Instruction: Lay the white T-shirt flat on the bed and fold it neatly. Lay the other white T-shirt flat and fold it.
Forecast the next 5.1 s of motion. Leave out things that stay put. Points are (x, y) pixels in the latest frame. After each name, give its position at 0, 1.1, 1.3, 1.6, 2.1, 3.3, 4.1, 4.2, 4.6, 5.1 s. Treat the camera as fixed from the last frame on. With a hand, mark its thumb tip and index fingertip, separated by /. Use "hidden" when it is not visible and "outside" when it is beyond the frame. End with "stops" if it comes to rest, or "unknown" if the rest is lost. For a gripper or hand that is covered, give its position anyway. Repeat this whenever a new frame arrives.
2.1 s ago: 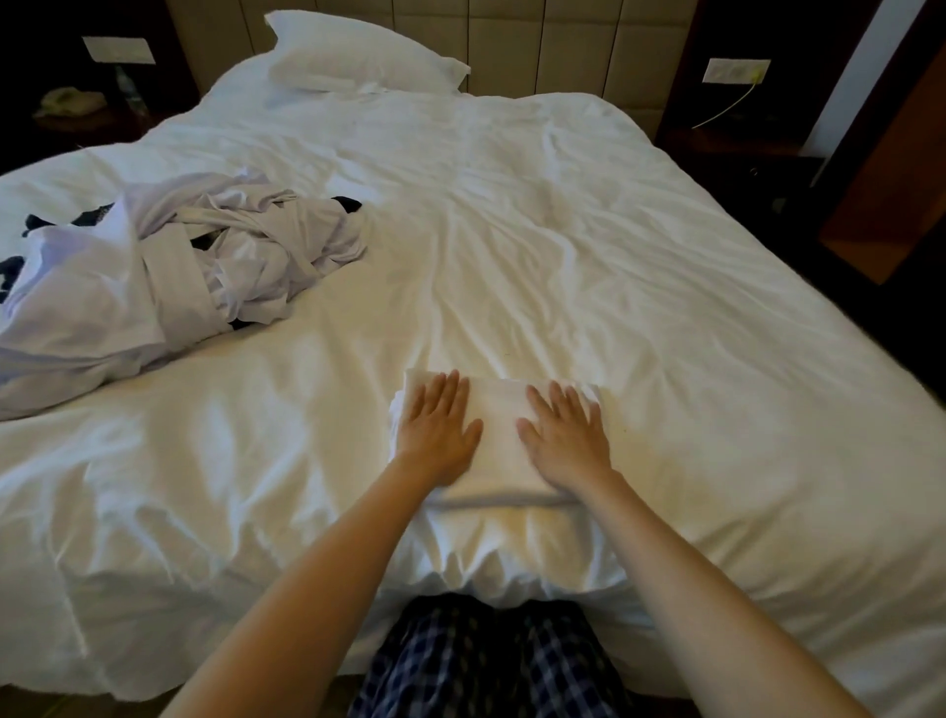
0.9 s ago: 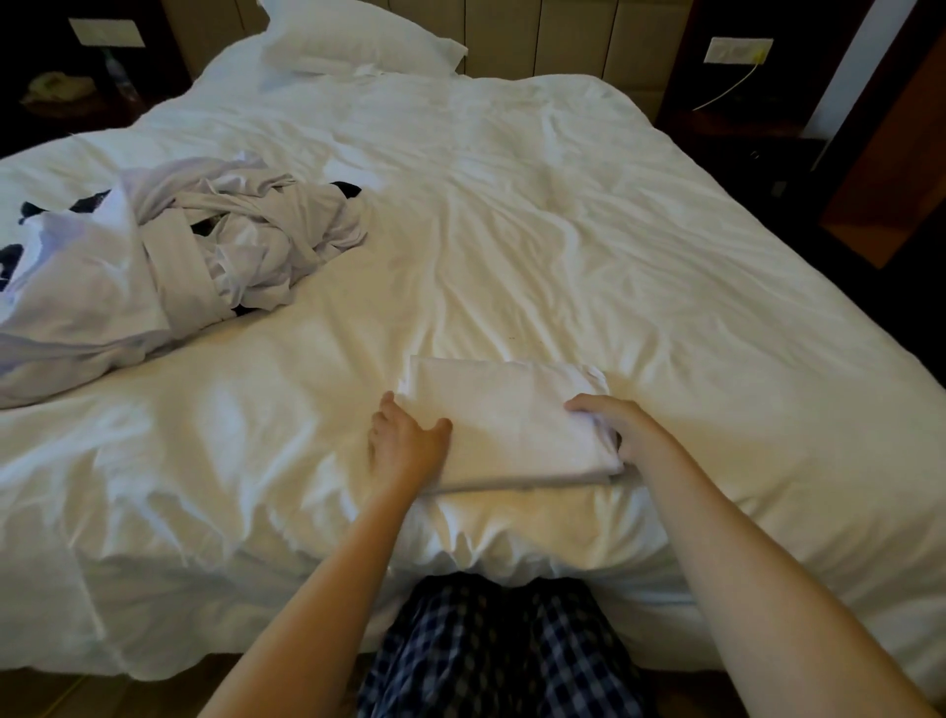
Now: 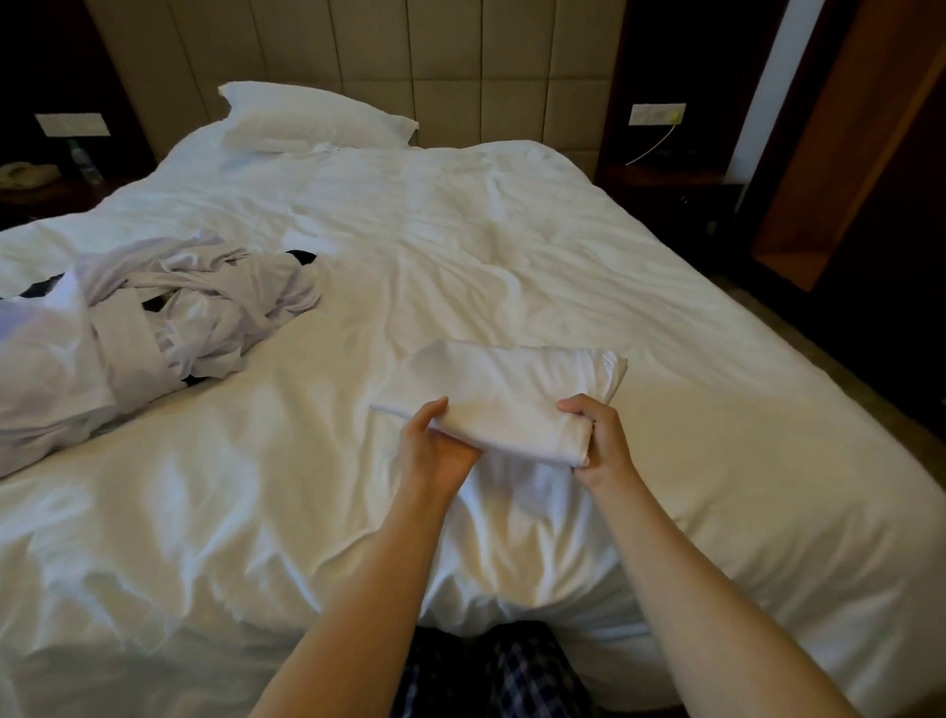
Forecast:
folded white T-shirt: (506, 397) (689, 346) (687, 351) (686, 349) (695, 338) stops
white T-shirt with dark lettering: (59, 318) (59, 318) (59, 318) (59, 318) (59, 318) (59, 318) (59, 318) (59, 318) (68, 318) (139, 335)
left hand: (456, 402)/(464, 387) (667, 309)/(673, 316) (663, 321)/(659, 321) (681, 348)/(651, 327) (648, 361)/(638, 340) (316, 298)/(318, 261) (120, 403)/(53, 370) (101, 402)/(69, 368) (142, 345)/(155, 362) (216, 381)/(246, 379)
right hand: (549, 410)/(544, 395) (715, 347)/(711, 334) (710, 350)/(705, 338) (702, 345)/(703, 346) (677, 379)/(689, 377) (429, 306)/(419, 270) (217, 384)/(197, 358) (202, 393)/(183, 362) (187, 350)/(183, 358) (266, 318)/(258, 316)

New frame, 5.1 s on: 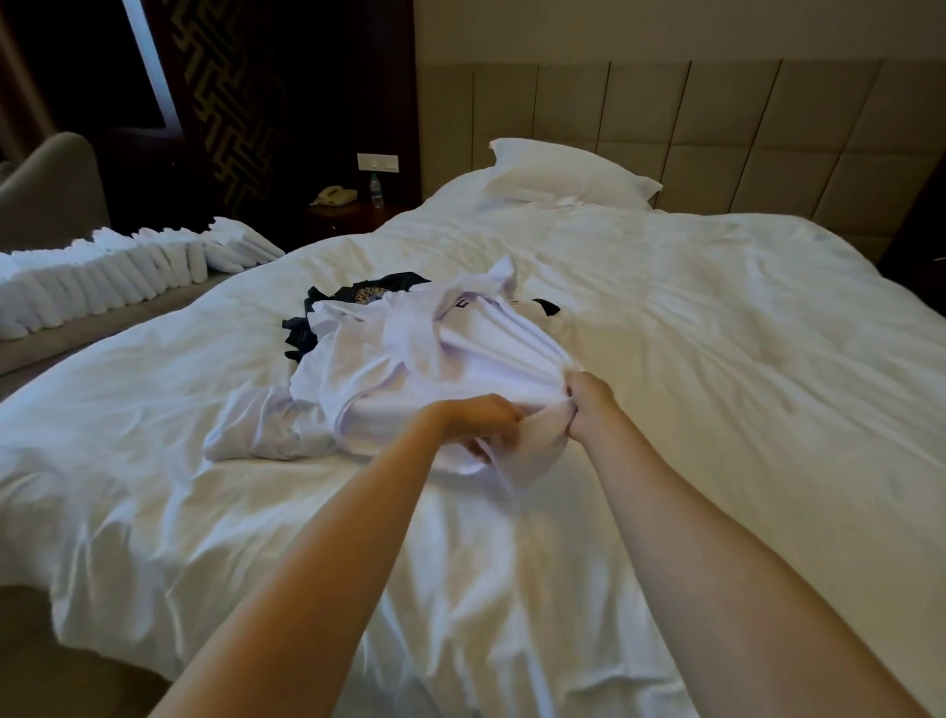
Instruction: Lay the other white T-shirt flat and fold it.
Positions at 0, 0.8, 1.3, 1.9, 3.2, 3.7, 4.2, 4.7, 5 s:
white T-shirt with dark lettering: (443, 370) (556, 429) (566, 435) (664, 608) (618, 543) (635, 537) (621, 533) (625, 522) (620, 515)
left hand: (506, 440)/(528, 445) (609, 534)/(607, 460) (608, 509)/(589, 501) (659, 516)/(645, 503) (570, 412)/(545, 417) (543, 381)/(528, 354) (594, 387)/(614, 363) (578, 405)/(584, 393) (555, 380)/(555, 379)
right hand: (553, 384)/(551, 382) (705, 499)/(731, 466) (697, 535)/(693, 522) (710, 528)/(708, 490) (687, 413)/(692, 419) (758, 437)/(788, 404) (643, 413)/(641, 395) (641, 421)/(656, 424) (661, 386)/(666, 393)

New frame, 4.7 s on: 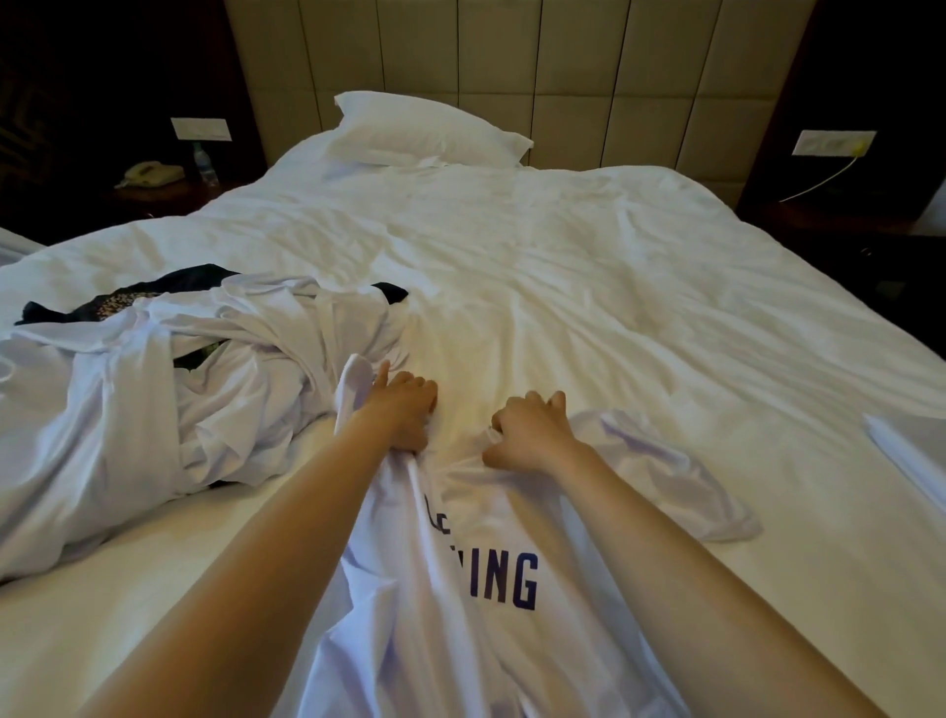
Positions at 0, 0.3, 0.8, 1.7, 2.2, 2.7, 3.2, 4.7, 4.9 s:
white T-shirt with dark lettering: (488, 585) (479, 580) (504, 662) outside outside outside outside outside outside
left hand: (419, 427)/(428, 408) (380, 401)/(385, 396) (427, 579)/(405, 573) (471, 625)/outside outside outside (649, 657)/(635, 549) outside outside
right hand: (494, 442)/(511, 446) (510, 394)/(514, 404) (557, 474)/(575, 496) (562, 633)/(574, 680) outside/(595, 675) outside/(588, 696) (664, 700)/(618, 647) outside outside/(898, 311)

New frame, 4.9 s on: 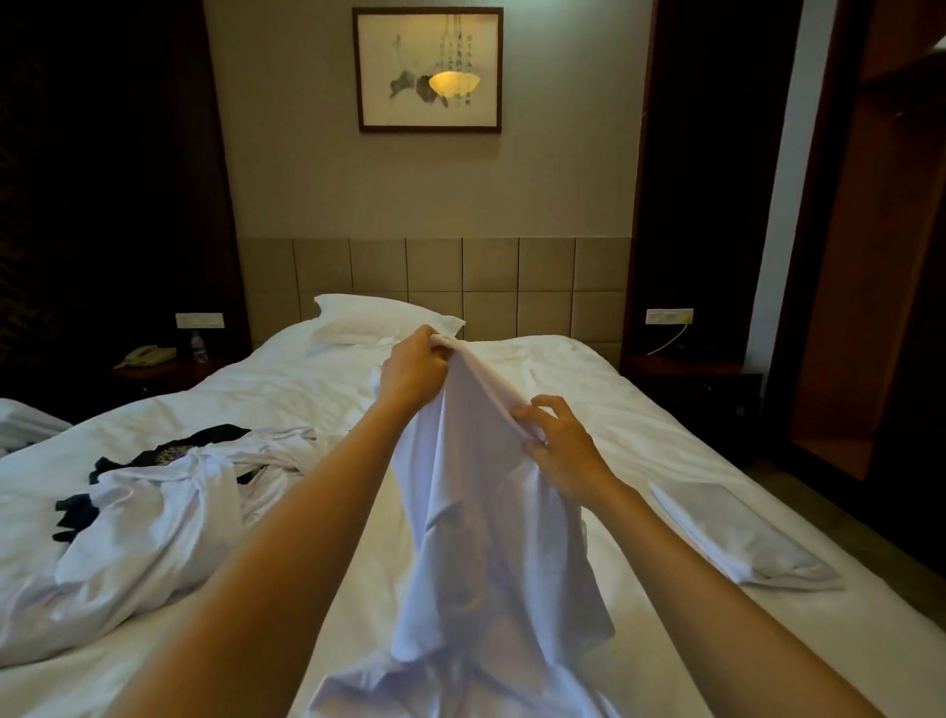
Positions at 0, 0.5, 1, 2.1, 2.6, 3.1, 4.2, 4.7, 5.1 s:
white T-shirt with dark lettering: (488, 540) (492, 530) (495, 538) (499, 556) (494, 536) (485, 533) (507, 418) (528, 248) (523, 264)
left hand: (438, 341)/(440, 343) (447, 332)/(452, 337) (452, 345)/(455, 349) (404, 343)/(418, 364) (395, 332)/(403, 347) (382, 322)/(395, 343) (408, 245)/(423, 272) outside/(382, 4) outside
right hand: (523, 436)/(509, 414) (512, 439)/(533, 446) (541, 453)/(564, 468) (545, 509)/(550, 491) (587, 455)/(619, 480) (570, 516)/(594, 512) (657, 341)/(654, 362) (764, 96)/(756, 113) (840, 35)/(817, 76)

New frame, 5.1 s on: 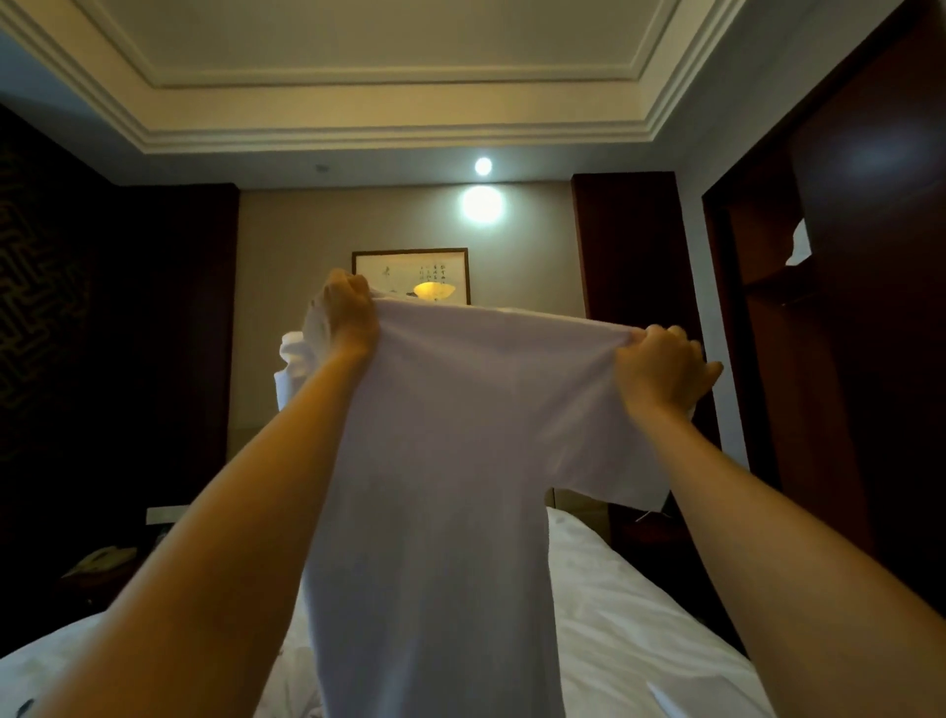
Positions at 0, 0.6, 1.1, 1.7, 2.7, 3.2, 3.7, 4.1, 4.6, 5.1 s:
white T-shirt with dark lettering: (458, 496) (467, 617) (471, 689) outside outside outside outside outside outside outside
left hand: (343, 276)/(347, 287) (361, 386)/(368, 394) (400, 519)/(403, 530) (429, 626)/(432, 632) (427, 690)/(416, 694) (430, 653)/(431, 641) outside/(545, 701) (539, 697)/(536, 689) (417, 684)/(450, 696) outside/(457, 710)
right hand: (647, 332)/(647, 346) (631, 423)/(634, 436) (601, 549)/(607, 562) (586, 649)/(593, 655) (451, 704)/(448, 679) (510, 677)/(517, 655) (596, 695)/(620, 683) (574, 705)/(577, 709) (489, 677)/(479, 673) outside

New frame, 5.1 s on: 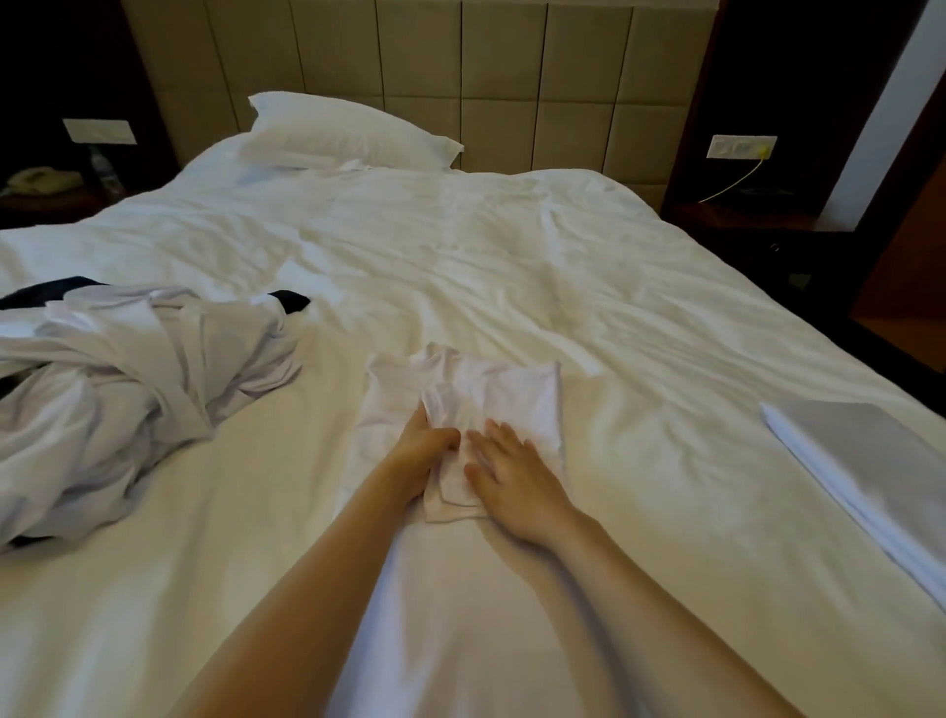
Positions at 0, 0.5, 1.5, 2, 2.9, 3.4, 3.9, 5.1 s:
white T-shirt with dark lettering: (473, 540) (488, 544) (493, 649) outside outside outside (454, 704) (468, 664)
left hand: (464, 445)/(462, 403) (461, 443)/(457, 405) (419, 712)/(392, 618) outside outside outside outside outside
right hand: (469, 457)/(472, 420) (521, 443)/(545, 407) (636, 666)/(643, 615) outside outside unknown

